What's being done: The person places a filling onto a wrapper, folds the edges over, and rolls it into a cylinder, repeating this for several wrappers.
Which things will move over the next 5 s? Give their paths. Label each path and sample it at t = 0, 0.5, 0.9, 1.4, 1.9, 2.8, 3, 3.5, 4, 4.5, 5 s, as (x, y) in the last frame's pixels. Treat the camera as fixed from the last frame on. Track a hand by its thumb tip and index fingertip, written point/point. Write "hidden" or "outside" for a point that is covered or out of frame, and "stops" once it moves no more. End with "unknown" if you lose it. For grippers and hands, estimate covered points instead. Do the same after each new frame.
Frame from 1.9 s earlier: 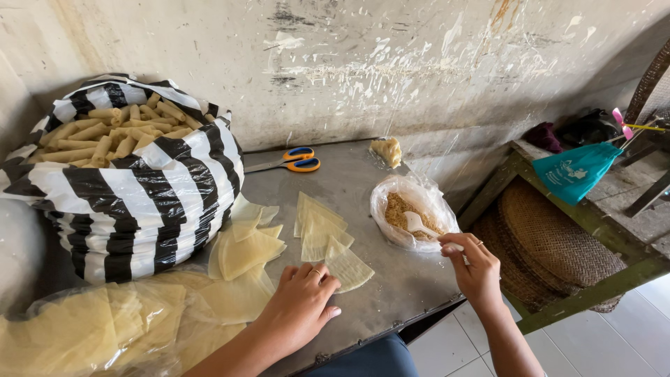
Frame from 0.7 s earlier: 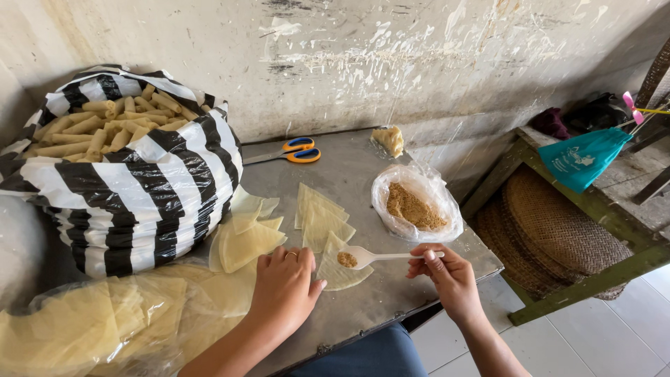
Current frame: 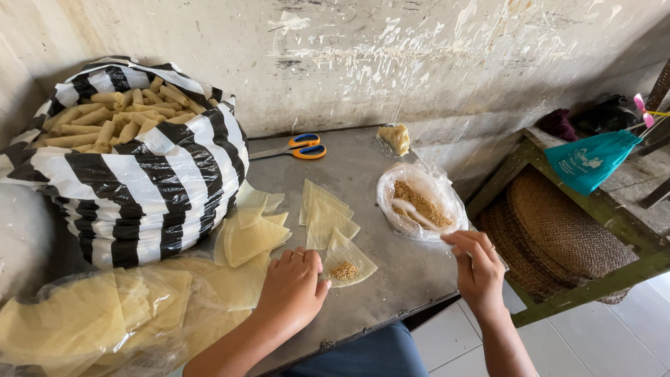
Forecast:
triangular pastry wrapper: (347, 263) (346, 265) (344, 266) (341, 265) (342, 263) (340, 260) (338, 260) (339, 260) (337, 261) (340, 273) (345, 222)
left hand: (325, 283)/(316, 270) (329, 282)/(321, 276) (333, 286)/(323, 269) (339, 299)/(331, 269) (334, 281)/(331, 279) (338, 281)/(330, 272) (334, 273)/(327, 272) (334, 271)/(322, 263) (329, 270)/(324, 269) (336, 275)/(325, 258) (314, 253)/(312, 234)
right hand: (455, 247)/(447, 240) (422, 241)/(423, 232) (365, 269)/(373, 259) (354, 273)/(356, 257) (352, 287)/(349, 259) (348, 265)/(350, 258) (348, 271)/(348, 262) (345, 267)/(356, 260) (345, 272)/(343, 264) (367, 298)/(349, 280) (357, 255)/(322, 220)

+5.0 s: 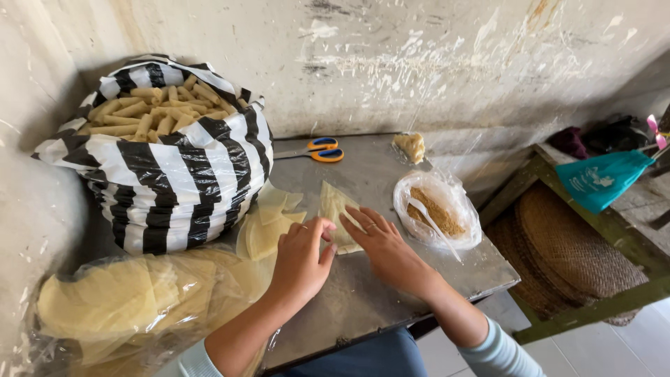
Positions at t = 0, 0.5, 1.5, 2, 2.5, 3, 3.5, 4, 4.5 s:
white plastic spoon: (433, 225) (433, 225) (433, 225) (441, 215) (456, 228) (466, 229) (401, 264) (399, 272) (450, 218)
triangular pastry wrapper: (367, 218) (377, 160) hidden hidden hidden hidden hidden hidden hidden
triangular pastry wrapper: (337, 209) (337, 209) (365, 259) (364, 263) (363, 260) (363, 260) (362, 262) (363, 260) (368, 262)
left hand: (334, 247)/(333, 228) (348, 273)/(342, 241) (365, 286)/(351, 284) (350, 280)/(332, 273) (350, 275)/(332, 268) (338, 274)/(335, 261) (339, 277)/(335, 258) (338, 277)/(337, 258) (349, 292)/(348, 266)
right hand: (374, 252)/(343, 215) (385, 177)/(397, 167) (468, 240)/(454, 220) (447, 232)/(447, 221) (479, 235)/(471, 229) (499, 240)/(488, 234) (440, 266)/(427, 260) (437, 283)/(426, 276) (462, 242)/(457, 226)

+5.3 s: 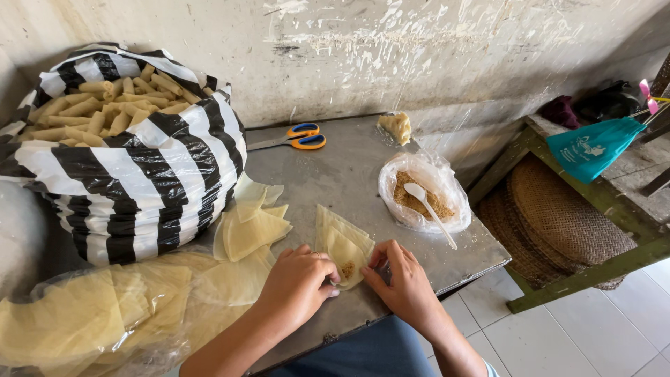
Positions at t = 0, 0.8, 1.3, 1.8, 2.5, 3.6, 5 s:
triangular pastry wrapper: (347, 259) (346, 258) (343, 256) (338, 250) (337, 251) (338, 251) (371, 179)
left hand: (336, 295)/(333, 284) (338, 288)/(331, 288) (335, 286)/(330, 287) (336, 267)/(328, 267) (333, 277)/(323, 274) (330, 265)/(322, 265) (334, 277)/(332, 269)
right hand: (362, 270)/(375, 260) (366, 268)/(374, 259) (362, 270)/(371, 251) (349, 275)/(347, 253) (348, 273)/(348, 260) (347, 260)/(346, 257) (377, 198)/(383, 185)

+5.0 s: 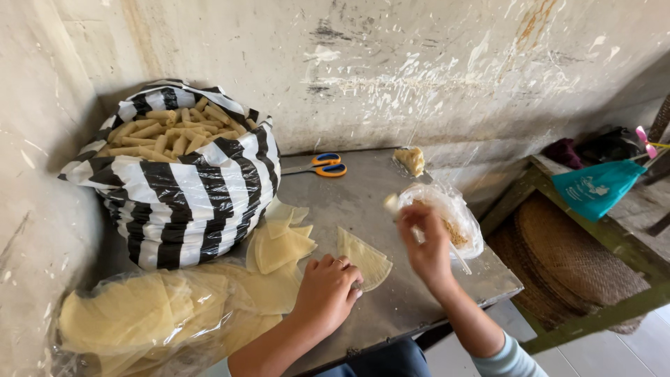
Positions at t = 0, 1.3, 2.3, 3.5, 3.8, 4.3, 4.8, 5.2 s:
white plastic spoon: (456, 254) (456, 254) (464, 222) (413, 274) (434, 246) (441, 239) stops
triangular pastry wrapper: (364, 261) (371, 267) (375, 273) (373, 273) (376, 276) (375, 275) (369, 269) (361, 268)
left hand: (357, 295)/(355, 286) (364, 301)/(358, 287) (364, 290)/(352, 280) (357, 296)/(353, 275) (355, 294)/(356, 272) (364, 307)/(362, 288) (360, 295)/(356, 296) (360, 287)/(351, 271)
right hand: (399, 222)/(404, 209) (448, 264)/(437, 244) (493, 214)/(481, 223) (453, 277)/(442, 280) (457, 284)/(456, 278) (404, 280)/(412, 273) (377, 301)/(382, 286) (368, 284)/(373, 270)

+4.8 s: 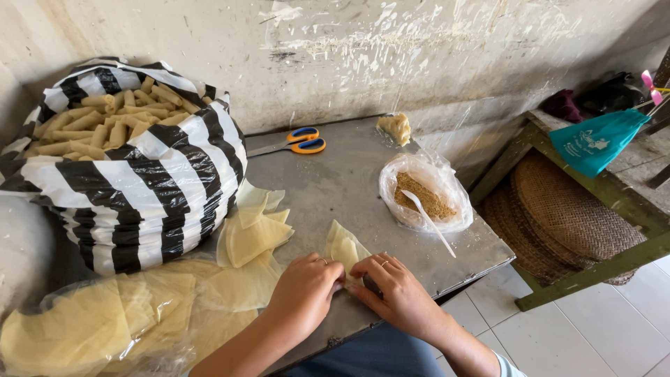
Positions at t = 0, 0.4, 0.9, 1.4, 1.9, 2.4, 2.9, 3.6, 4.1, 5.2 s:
white plastic spoon: (428, 219) (428, 219) (428, 219) (428, 219) (428, 219) (428, 219) (428, 219) (428, 219) (428, 219) (430, 197)
triangular pastry wrapper: (345, 257) (338, 254) (342, 261) (340, 259) (341, 251) (341, 249) (332, 231) (417, 122) hidden hidden
left hand: (338, 283)/(334, 284) (337, 275)/(327, 258) (335, 279)/(328, 277) (336, 271)/(325, 265) (330, 272)/(325, 268) (327, 260)/(317, 233) (326, 263)/(320, 234) (326, 267)/(315, 261) (331, 269)/(319, 261) (335, 276)/(326, 259)
right hand: (355, 291)/(359, 274) (346, 271)/(351, 255) (351, 278)/(351, 267) (350, 268)/(353, 258) (348, 269)/(347, 263) (372, 289)/(347, 264) (353, 224)/(328, 194) (414, 146)/(425, 144) (286, 170)/(278, 159) (435, 200)/(429, 198)

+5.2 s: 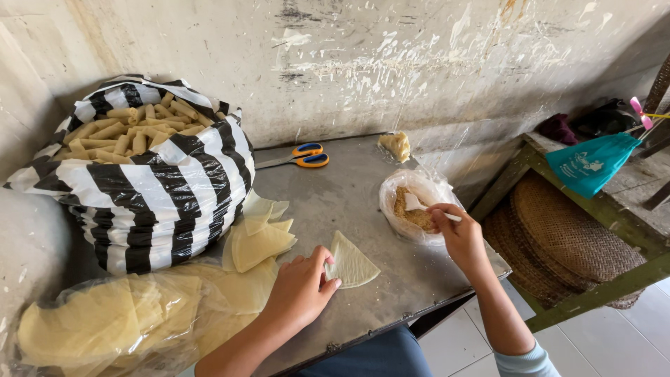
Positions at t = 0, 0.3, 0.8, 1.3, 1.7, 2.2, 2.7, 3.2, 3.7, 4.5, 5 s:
white plastic spoon: (429, 209) (443, 214) (401, 248) (383, 265) (417, 236) (426, 227) stops
triangular pastry wrapper: (351, 264) (350, 265) (352, 265) (352, 263) (352, 264) (354, 264) (346, 258) (339, 251) (341, 256) stops
left hand: (338, 283)/(329, 266) (335, 283)/(329, 265) (332, 281)/(327, 262) (331, 280)/(328, 260) (331, 279)/(330, 257) (338, 290)/(338, 275) (339, 283)/(338, 280) (336, 268)/(331, 266) (338, 270)/(331, 269) (338, 274)/(333, 270) (339, 282)/(331, 273)
right hand: (435, 212)/(429, 210) (462, 214)/(449, 216) (435, 244)/(415, 250) (415, 272)/(397, 268) (439, 255)/(426, 251) (415, 267)/(423, 240) (362, 274)/(364, 259) (346, 272)/(345, 256) (341, 268)/(350, 259) (351, 266)/(344, 248) (353, 269)/(351, 263)

